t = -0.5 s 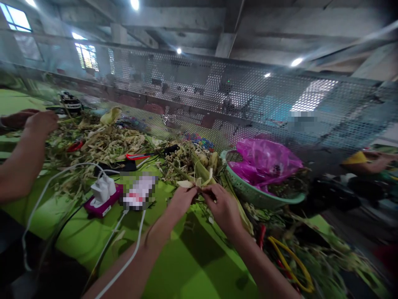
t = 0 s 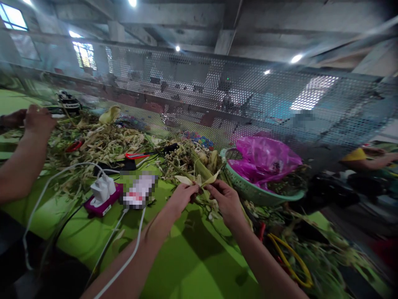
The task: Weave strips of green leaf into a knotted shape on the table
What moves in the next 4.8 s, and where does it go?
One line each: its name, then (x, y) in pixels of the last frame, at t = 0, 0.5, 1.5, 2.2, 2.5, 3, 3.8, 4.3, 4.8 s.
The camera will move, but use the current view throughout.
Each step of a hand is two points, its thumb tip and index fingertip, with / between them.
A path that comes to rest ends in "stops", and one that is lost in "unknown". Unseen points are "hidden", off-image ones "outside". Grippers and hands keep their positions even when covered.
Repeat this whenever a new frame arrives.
woven green leaf strips: (200, 182) (196, 190) (207, 185) (200, 184) (198, 187) (199, 190) (199, 193) (199, 189) (202, 191)
left hand: (199, 186)/(198, 194) (199, 201)/(204, 200) (206, 194)/(206, 192) (197, 190)/(200, 190) (200, 194)/(197, 195) (198, 198)/(196, 198) (200, 201)/(202, 198) (198, 197)/(203, 197) (200, 193)/(198, 193)
right hand: (208, 185)/(206, 186) (201, 195)/(198, 194) (207, 187)/(211, 188) (207, 188)/(205, 185) (202, 189)/(201, 189) (204, 193)/(203, 198) (203, 195)/(198, 193) (208, 192)/(201, 190) (208, 195)/(203, 191)

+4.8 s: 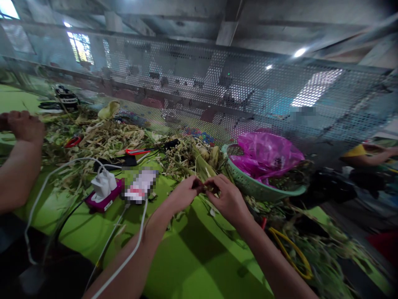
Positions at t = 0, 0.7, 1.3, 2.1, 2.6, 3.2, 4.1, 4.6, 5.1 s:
left hand: (203, 189)/(200, 188) (210, 192)/(204, 188) (205, 183)/(201, 181) (204, 188)/(208, 192) (207, 189)/(212, 190) (201, 180)/(199, 184) (205, 190)/(207, 194) (211, 194)/(211, 200) (212, 194)/(212, 200)
right hand: (210, 191)/(205, 187) (212, 191)/(208, 188) (216, 177)/(215, 182) (213, 180)/(213, 176) (217, 176)/(216, 174) (213, 180)/(215, 186) (217, 177)/(218, 183) (211, 183)/(209, 185) (215, 177)/(214, 177)

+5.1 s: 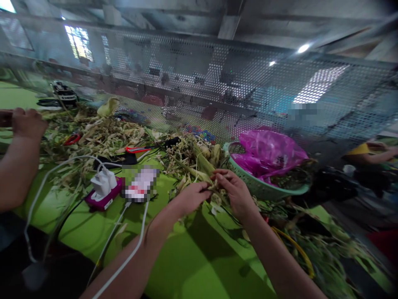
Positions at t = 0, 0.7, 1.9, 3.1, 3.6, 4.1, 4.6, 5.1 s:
woven green leaf strips: (208, 181) (211, 182) (206, 178) (197, 174) (204, 178) (206, 180) (206, 184) (207, 183)
left hand: (213, 193)/(213, 198) (219, 192)/(221, 187) (210, 183)/(211, 182) (202, 175)/(200, 177) (209, 179)/(208, 182) (210, 180)/(206, 186) (214, 187)/(214, 190) (215, 189)/(214, 193)
right hand: (217, 176)/(215, 176) (217, 176)/(218, 180) (216, 177)/(220, 179) (209, 188)/(209, 189) (213, 179)/(216, 182) (214, 179)/(217, 183) (213, 180)/(214, 181) (213, 178)/(212, 180)

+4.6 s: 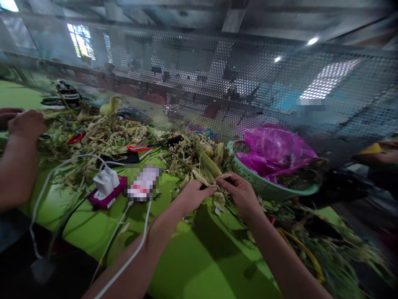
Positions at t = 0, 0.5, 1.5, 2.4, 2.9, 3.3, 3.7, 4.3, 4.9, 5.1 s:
left hand: (219, 187)/(218, 190) (220, 189)/(219, 193) (211, 180)/(206, 185) (219, 190)/(214, 191) (213, 184)/(212, 186) (217, 199)/(216, 195) (219, 189)/(216, 193) (216, 188)/(211, 179) (218, 193)/(217, 190) (220, 191)/(220, 183)
right hand: (218, 180)/(219, 181) (217, 178)/(216, 180) (214, 183)/(217, 188) (216, 179)/(215, 183) (217, 182)/(216, 179) (212, 185)/(212, 189) (221, 179)/(219, 176) (218, 180)/(216, 180) (218, 182)/(217, 187) (219, 181)/(217, 187)

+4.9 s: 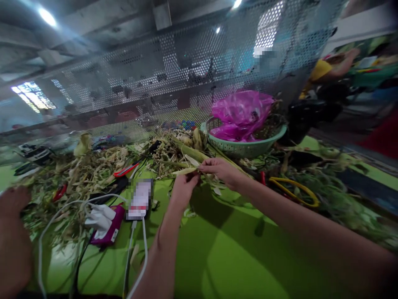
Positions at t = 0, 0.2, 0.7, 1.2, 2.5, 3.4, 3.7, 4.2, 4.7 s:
left hand: (203, 176)/(203, 174) (203, 174)/(202, 167) (198, 171)/(199, 169) (200, 171)/(198, 171) (192, 169)/(193, 173) (193, 171)/(194, 168) (192, 167)/(193, 173) (196, 168)/(195, 169) (195, 168)/(196, 170)

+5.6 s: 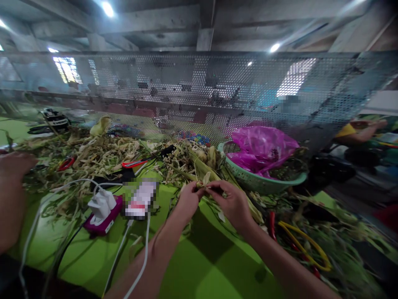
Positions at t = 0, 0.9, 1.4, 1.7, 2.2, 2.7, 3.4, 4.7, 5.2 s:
woven green leaf strips: (205, 184) (206, 182) (207, 185) (207, 186) (207, 186) (208, 185) (207, 186) (207, 190) (208, 192)
left hand: (211, 189)/(206, 192) (206, 185)/(210, 187) (215, 191)/(215, 194) (218, 191)/(213, 196) (212, 190)/(208, 189) (214, 189)/(206, 189) (215, 190)/(207, 190) (217, 195)/(209, 193) (214, 206)/(211, 200)
right hand: (209, 190)/(207, 188) (210, 184)/(214, 182) (213, 184)/(212, 183) (212, 186)/(211, 183) (212, 187)/(212, 184) (213, 186)/(212, 185) (213, 187)/(212, 185) (212, 189)/(211, 184) (211, 192)/(211, 194)

